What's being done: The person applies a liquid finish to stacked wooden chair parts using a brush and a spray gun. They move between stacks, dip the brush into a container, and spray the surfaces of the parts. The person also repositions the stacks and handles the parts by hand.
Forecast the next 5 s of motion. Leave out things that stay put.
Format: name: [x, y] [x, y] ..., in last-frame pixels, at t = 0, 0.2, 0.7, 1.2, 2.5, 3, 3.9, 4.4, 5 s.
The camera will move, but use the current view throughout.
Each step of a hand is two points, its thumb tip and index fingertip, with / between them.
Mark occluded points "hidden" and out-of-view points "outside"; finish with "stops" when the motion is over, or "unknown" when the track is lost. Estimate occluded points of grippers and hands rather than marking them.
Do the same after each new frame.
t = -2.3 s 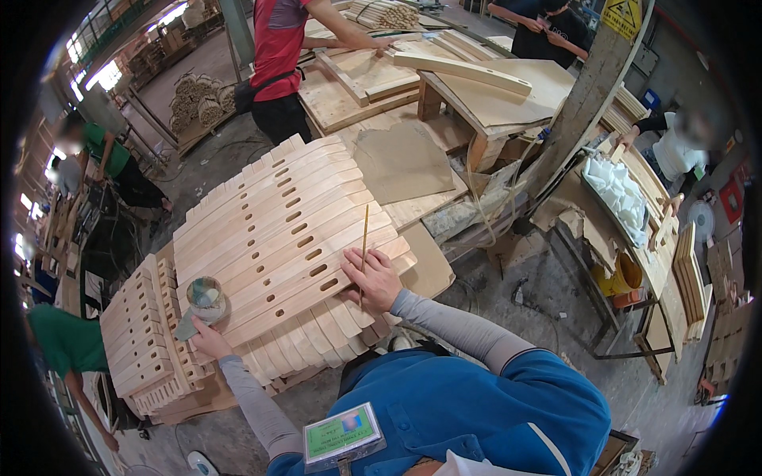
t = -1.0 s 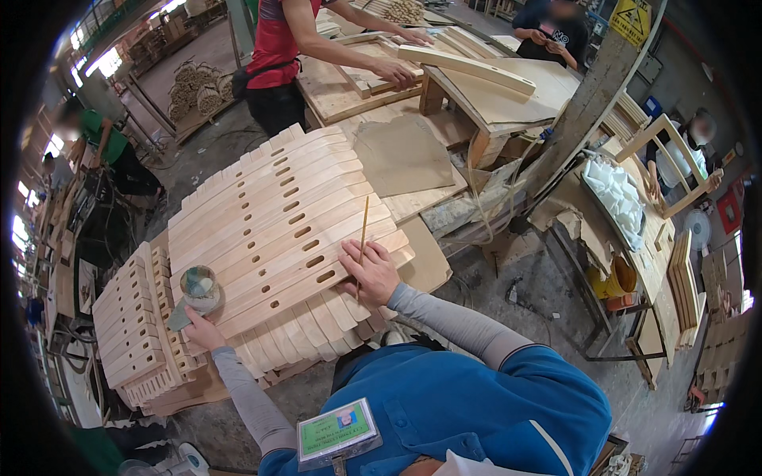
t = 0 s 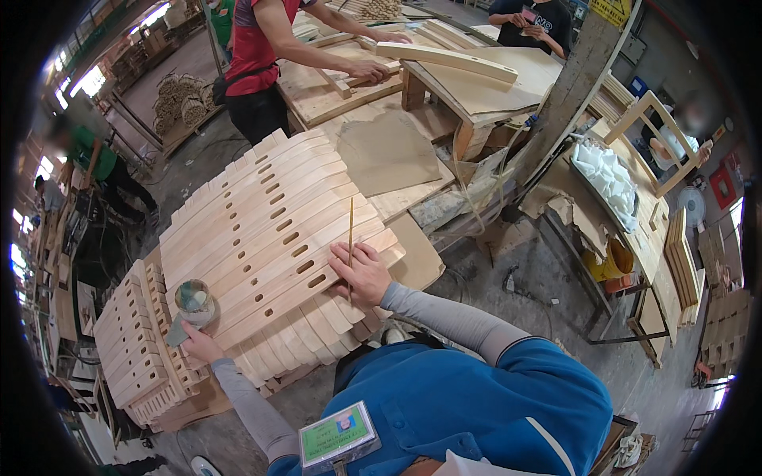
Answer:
small round finish cup with gray tab: [195, 302] [197, 305] [199, 304] [205, 311] [203, 316] [203, 313] [212, 322] [203, 379] outside
thin yellow brush: [350, 239] [351, 239] [354, 242] [357, 254] [353, 265] [355, 258] [368, 270] [381, 333] [245, 443]
left hand: [180, 320]/[192, 321] [181, 323]/[193, 322] [186, 323]/[196, 322] [192, 330]/[197, 330] [189, 335]/[196, 333] [191, 332]/[200, 329] [199, 338]/[208, 336] [204, 396]/[210, 389] outside
right hand: [340, 290]/[332, 258] [338, 292]/[333, 258] [339, 296]/[333, 264] [343, 303]/[335, 273] [339, 306]/[331, 279] [341, 303]/[333, 274] [353, 308]/[340, 284] [357, 344]/[350, 320] outside

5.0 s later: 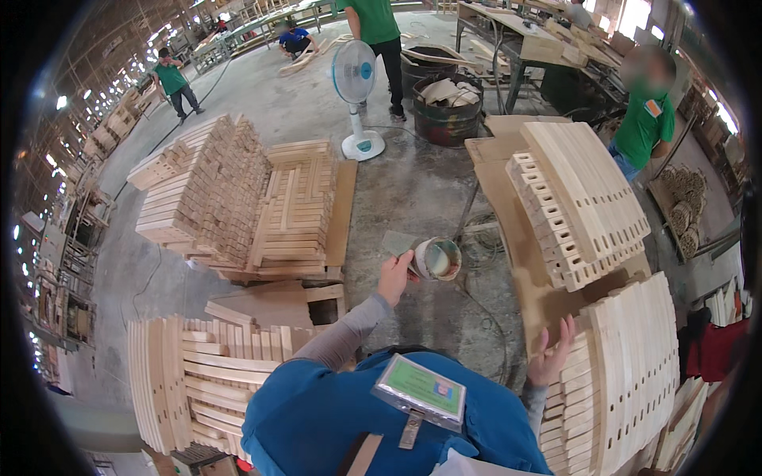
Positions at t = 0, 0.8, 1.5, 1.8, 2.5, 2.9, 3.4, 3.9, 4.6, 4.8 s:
small round finish cup with gray tab: [437, 259] [386, 136] [442, 77] [468, 70] [489, 79] [506, 69] [529, 80] [524, 78] [546, 97] [552, 112]
thin yellow brush: [581, 352] [461, 143] [489, 94] [497, 89] [501, 95] [507, 88] [525, 88] [540, 114] [527, 98] [524, 95]
left hand: [409, 250]/[416, 259] [365, 138]/[371, 141] [431, 74]/[432, 78] [460, 65]/[460, 70] [480, 73]/[481, 77] [500, 63]/[500, 68] [527, 76]/[528, 79] [521, 73]/[521, 76] [552, 96]/[548, 97] [562, 113]/[562, 116]
right hand: [547, 334]/[563, 321] [450, 154]/[447, 145] [470, 103]/[471, 87] [477, 91]/[482, 79] [485, 95]/[489, 87] [490, 84]/[496, 80] [511, 82]/[521, 77] [525, 107]/[533, 107] [511, 90]/[520, 88] [511, 88]/[520, 87]

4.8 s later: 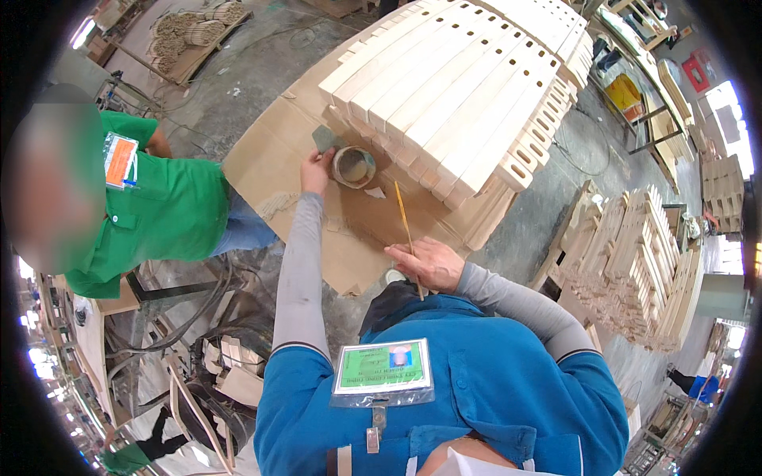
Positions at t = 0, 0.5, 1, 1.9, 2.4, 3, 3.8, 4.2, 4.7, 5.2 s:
thin yellow brush: [407, 232] [383, 195] [396, 197] [396, 197] hidden hidden hidden hidden hidden hidden
left hand: [329, 148]/[331, 149] [327, 149]/[329, 158] [229, 313]/[228, 307] [357, 302]/[353, 297] [493, 286]/[485, 281] [603, 217]/[599, 212] [658, 135]/[656, 135] [661, 117]/[658, 117] [681, 154]/[680, 157] [683, 159]/[683, 164]
right hand: [408, 271]/[391, 251] [407, 225]/[399, 222] [475, 271]/[458, 257] [529, 309]/[525, 302] [564, 327]/[562, 324] [601, 275]/[597, 271] [669, 196]/[670, 204] [668, 197]/[671, 210] [672, 196]/[679, 207] [676, 194]/[682, 204]

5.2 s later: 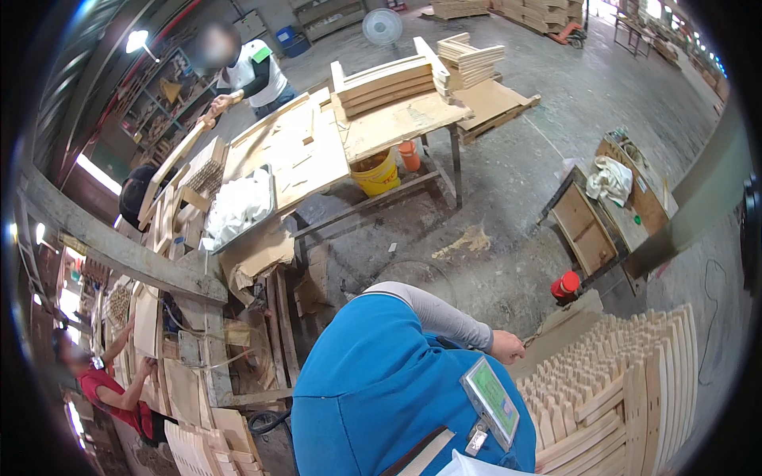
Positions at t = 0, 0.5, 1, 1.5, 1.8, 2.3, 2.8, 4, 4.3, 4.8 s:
pair of curved slotted wooden slats: hidden hidden hidden hidden [644, 402] [665, 400] [667, 410] [620, 460] stops
left hand: [510, 363]/[521, 359] [463, 346]/[469, 338] [431, 381]/[436, 373] [460, 359]/[466, 352] [546, 354]/[554, 348] [659, 338]/[650, 337] [657, 353]/[650, 357] [661, 332]/[657, 339] [651, 341]/[644, 347] [664, 397]/[657, 396]
right hand: [536, 426]/[557, 433] [551, 391]/[572, 395] [549, 392]/[568, 398] [532, 434]/[544, 447] [547, 430]/[559, 444] [623, 399]/[620, 419] [662, 391]/[650, 394] [686, 361]/[672, 389] [676, 373]/[663, 400] [643, 397]/[638, 388]

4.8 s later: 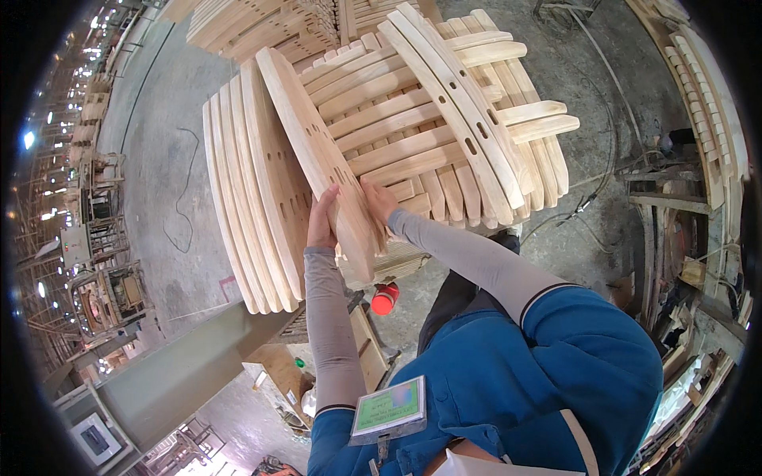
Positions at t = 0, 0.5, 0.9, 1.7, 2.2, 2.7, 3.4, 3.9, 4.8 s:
pair of curved slotted wooden slats: [456, 111] [456, 111] [456, 111] [463, 99] [479, 91] [529, 89] [511, 98] stops
bundle of about five curved slotted wooden slats: [320, 157] [337, 155] [390, 151] [398, 129] [420, 121] [480, 112] [463, 116] stops
bundle of three curved slotted wooden slats: [275, 176] [275, 176] [275, 176] [275, 176] [275, 176] [275, 176] [287, 175] [283, 168] [343, 152]
left hand: [332, 185]/[338, 179] [361, 184]/[347, 169] [417, 198]/[403, 180] [361, 165]/[371, 171] [370, 127]/[375, 119] [443, 134]/[435, 130] [298, 226]/[297, 224] [292, 213]/[290, 211] [361, 191]/[317, 190]
right hand: [360, 178]/[364, 188] [372, 173]/[373, 190] [427, 178]/[435, 184] [486, 184]/[488, 159] [527, 185]/[526, 161] [582, 180]/[577, 164] [505, 180]/[498, 167] [467, 232]/[463, 221] [376, 201]/[357, 211]

